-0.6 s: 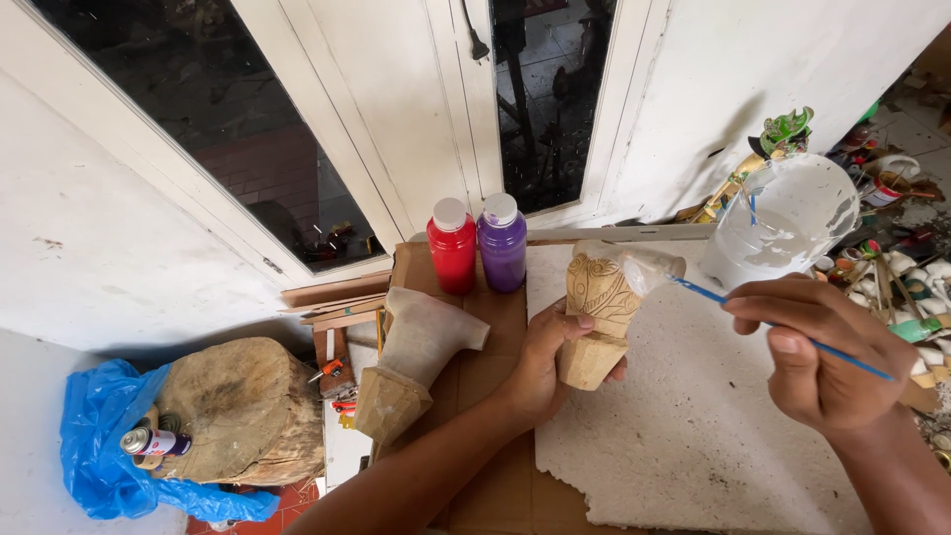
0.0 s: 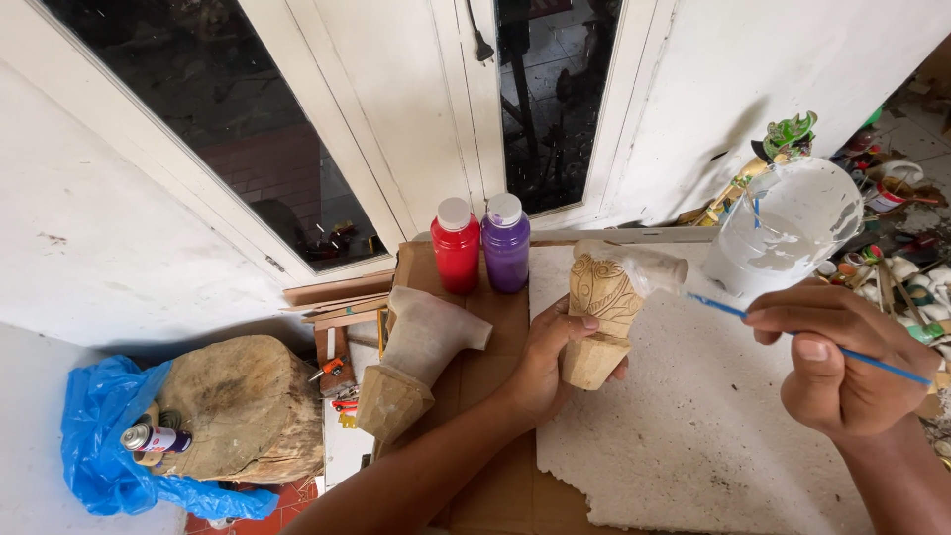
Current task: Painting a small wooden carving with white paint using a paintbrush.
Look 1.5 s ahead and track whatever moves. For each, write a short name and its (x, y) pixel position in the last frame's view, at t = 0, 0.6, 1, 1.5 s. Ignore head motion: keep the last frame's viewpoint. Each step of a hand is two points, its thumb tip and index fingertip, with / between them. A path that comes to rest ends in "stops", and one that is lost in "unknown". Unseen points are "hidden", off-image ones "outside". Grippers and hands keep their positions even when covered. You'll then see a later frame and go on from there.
thin blue paintbrush: (795, 336) (766, 337) (766, 335) (743, 329)
left hand: (592, 324)/(614, 318) (591, 312)/(603, 339) (584, 308)/(610, 333) (570, 298)/(613, 321)
right hand: (807, 329)/(766, 318) (786, 340)/(753, 327) (788, 335)/(750, 330) (760, 350)/(732, 321)

